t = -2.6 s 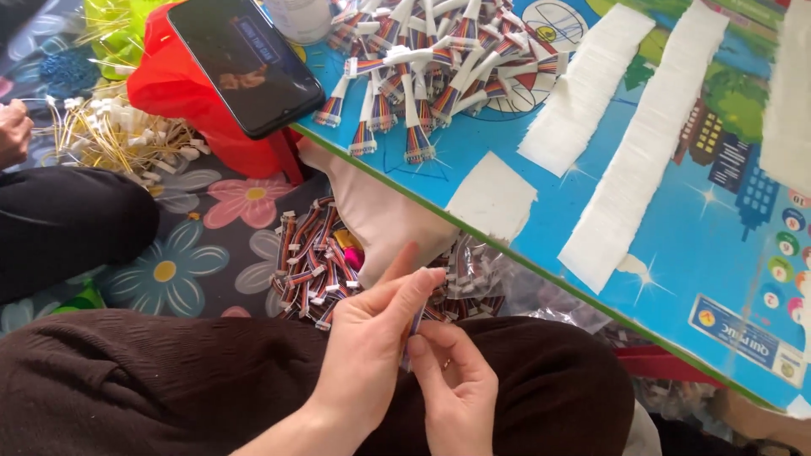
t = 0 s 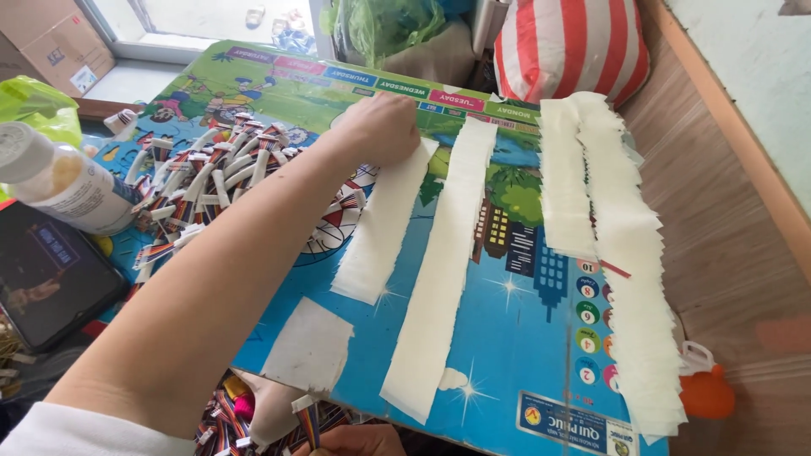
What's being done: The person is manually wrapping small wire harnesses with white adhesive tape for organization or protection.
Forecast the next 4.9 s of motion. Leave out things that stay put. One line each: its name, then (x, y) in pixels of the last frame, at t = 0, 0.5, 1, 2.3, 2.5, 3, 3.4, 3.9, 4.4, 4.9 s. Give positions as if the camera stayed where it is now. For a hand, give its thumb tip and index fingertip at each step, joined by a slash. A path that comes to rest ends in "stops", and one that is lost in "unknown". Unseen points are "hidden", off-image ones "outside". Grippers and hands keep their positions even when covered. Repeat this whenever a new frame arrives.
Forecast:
shorter strip of overlapping white tape pieces: (384, 218) (389, 220) (392, 191) (340, 372) (347, 378) (185, 436) (188, 444) (238, 403) (253, 407) (263, 417)
multicolored wire harness: hidden hidden (349, 414) outside outside outside outside outside outside outside
left hand: (405, 130)/(398, 138) (406, 134)/(404, 140) (414, 52)/(423, 55) (383, 235)/(385, 228) (399, 255)/(399, 219) outside/(233, 444) outside (262, 455)/(246, 451) (274, 440)/(265, 433) outside/(279, 448)

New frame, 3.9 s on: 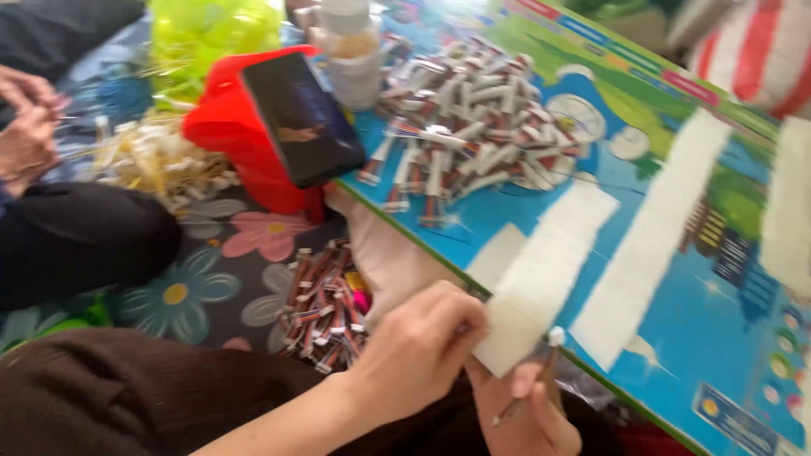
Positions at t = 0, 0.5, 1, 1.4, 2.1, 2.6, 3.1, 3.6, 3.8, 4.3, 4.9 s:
shorter strip of overlapping white tape pieces: (545, 276) (557, 281) (569, 289) (553, 285) (549, 279) stops
multicolored wire harness: (532, 377) (516, 384) (531, 386) (535, 375) (450, 390) (406, 404) (409, 390) (405, 385) (403, 385) (384, 381) (380, 409)
white tape piece: hidden hidden hidden (479, 445) (391, 396) (407, 307) (384, 317) (395, 397) (396, 392) (386, 405) (376, 410)
left hand: (478, 334)/(476, 324) (491, 325)/(490, 316) (502, 344)/(510, 330) outside (396, 410)/(397, 362) (396, 397)/(399, 309) (371, 359)/(382, 318) (401, 396)/(400, 408) (404, 390)/(399, 401) (409, 375)/(402, 375) (367, 432)/(374, 430)
right hand: (533, 392)/(518, 399) (529, 394)/(508, 405) (551, 391)/(526, 404) (539, 384)/(525, 397) (446, 413)/(432, 430) (413, 407)/(381, 413) (415, 407)/(400, 400) (406, 409)/(394, 385) (405, 412)/(394, 385) (398, 424)/(395, 412) (379, 445)/(386, 437)

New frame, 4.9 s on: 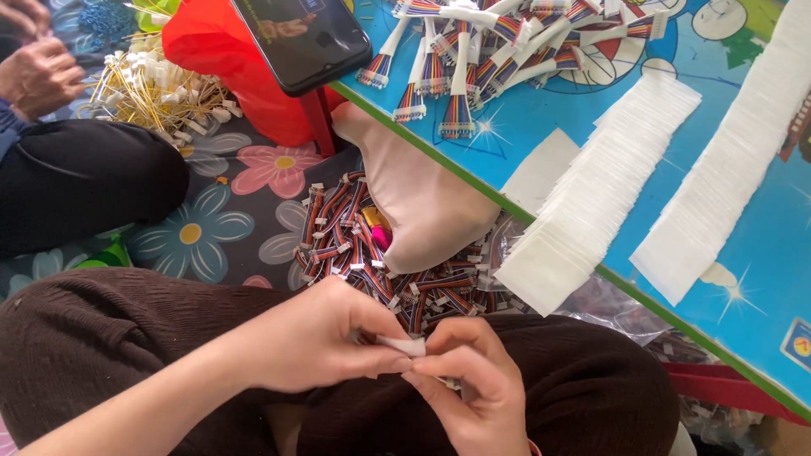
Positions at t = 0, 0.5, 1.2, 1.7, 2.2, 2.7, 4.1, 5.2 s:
shorter strip of overlapping white tape pieces: (599, 193) (599, 193) (599, 193) (599, 193) (599, 193) (599, 193) (631, 187) (623, 192)
multicolored wire harness: (408, 347) (401, 359) (390, 362) (409, 345) (530, 121) (587, 96) stops
white tape piece: (404, 346) (401, 360) (400, 362) (421, 344) (498, 229) (587, 96) stops
left hand: (394, 366)/(402, 365) (383, 385)/(387, 367) (383, 374)/(376, 364) (418, 366)/(433, 306) (599, 106)/(519, 105) (387, 307)/(395, 299) (559, 248)/(574, 234) (555, 270)/(566, 256)
right hand: (408, 381)/(416, 372) (420, 369)/(411, 358) (413, 372)/(404, 357) (426, 353)/(426, 344) (480, 312)/(464, 283) (520, 305)/(508, 280) (594, 325)/(574, 340) (603, 326)/(592, 339)

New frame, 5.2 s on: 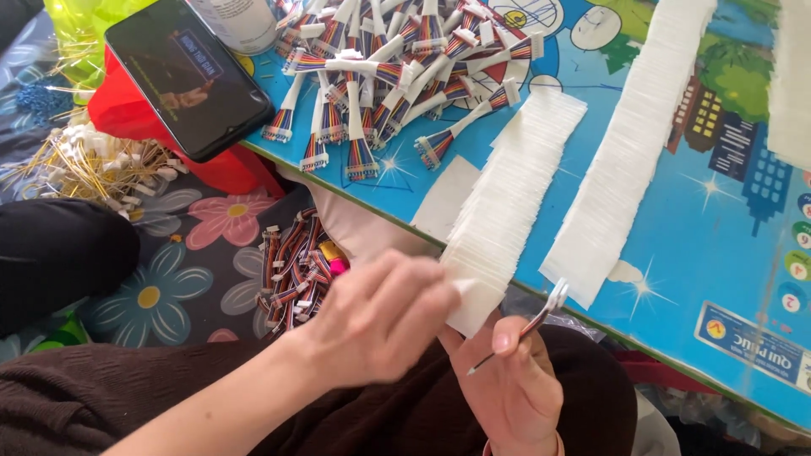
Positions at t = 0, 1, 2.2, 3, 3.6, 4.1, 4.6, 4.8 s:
multicolored wire harness: (522, 332) (453, 325) (395, 359) (395, 382) (388, 381) (374, 383) (370, 390) (374, 395)
white tape piece: (461, 288) (394, 348) (385, 349) (379, 384) (380, 383) (366, 386) (364, 394) (369, 398)
left hand: (454, 297)/(458, 284) (365, 369)/(372, 369) (321, 299)/(356, 393) (345, 411)/(350, 406) (344, 399)/(348, 394) (337, 394)/(325, 391) (347, 419)/(350, 379) (349, 422)/(353, 384)
right hand: (518, 345)/(504, 361) (442, 347)/(421, 342) (389, 388)/(393, 381) (382, 406)/(382, 351) (386, 407)/(386, 382) (359, 403)/(359, 384) (372, 412)/(378, 406) (369, 417)/(374, 418)

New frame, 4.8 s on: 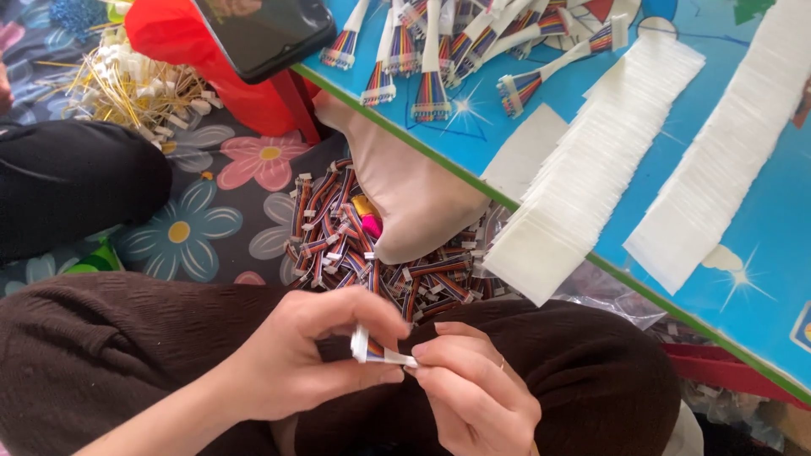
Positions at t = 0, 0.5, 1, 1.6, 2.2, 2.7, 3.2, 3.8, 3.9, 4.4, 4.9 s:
multicolored wire harness: (395, 358) (400, 353) (516, 90) (554, 41) stops
white tape piece: (399, 358) (410, 357) (479, 206) (554, 41) stops
multicolored wire harness: hidden hidden hidden hidden (429, 314) (407, 360) (457, 338) (583, 296) (581, 296) (576, 294) (560, 304)
left hand: (390, 378)/(399, 340) (419, 377)/(420, 358) (568, 70)/(506, 60) (413, 280)/(409, 278) (402, 300)/(425, 260) (410, 367)/(424, 365) (411, 303)/(425, 297) (524, 238)/(541, 221) (520, 242)/(535, 221) (513, 243)/(519, 231) (517, 240)/(529, 222)
right hand: (408, 376)/(415, 377) (418, 382)/(432, 367) (486, 313)/(476, 300) (537, 310)/(531, 292) (436, 327)/(411, 318) (410, 372)/(385, 380) (445, 374)/(429, 355) (577, 310)/(549, 326) (575, 306)/(544, 326) (565, 308)/(540, 326) (557, 314)/(530, 337)

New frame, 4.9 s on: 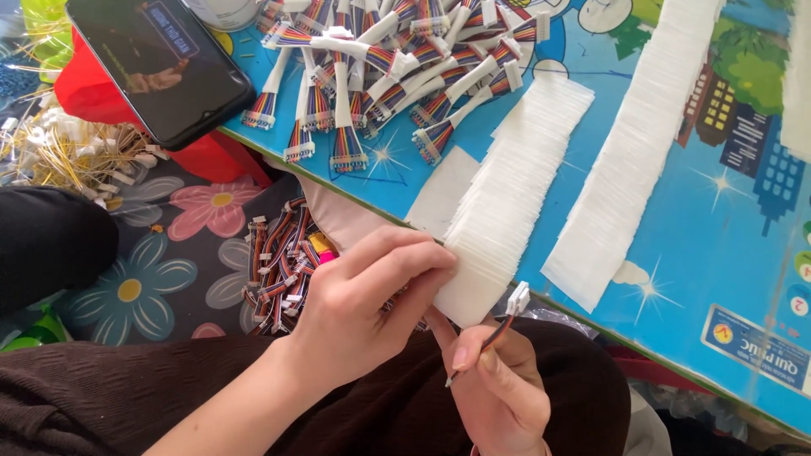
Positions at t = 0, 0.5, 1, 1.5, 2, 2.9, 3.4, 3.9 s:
shorter strip of overlapping white tape pieces: (513, 200) (514, 202) (512, 198) (508, 197) (496, 209) stops
multicolored wire harness: (490, 337) (488, 341) (492, 336) (517, 325) (449, 364) (391, 346) (390, 332) (355, 361)
white tape piece: hidden hidden hidden (474, 304) (378, 364) (381, 362) (385, 339) (357, 351)
left hand: (441, 278)/(447, 262) (444, 281)/(447, 274) (447, 276)/(438, 270) (448, 329)/(453, 329) (372, 367)/(363, 354) (380, 363)/(363, 373) (375, 358)/(355, 362) (317, 364)/(357, 384)
right hand: (488, 348)/(463, 373) (484, 355)/(463, 380) (488, 350)/(464, 372) (509, 343)/(493, 365) (449, 377)/(432, 402) (403, 373)/(387, 344) (413, 361)/(406, 334) (384, 389)/(389, 379)

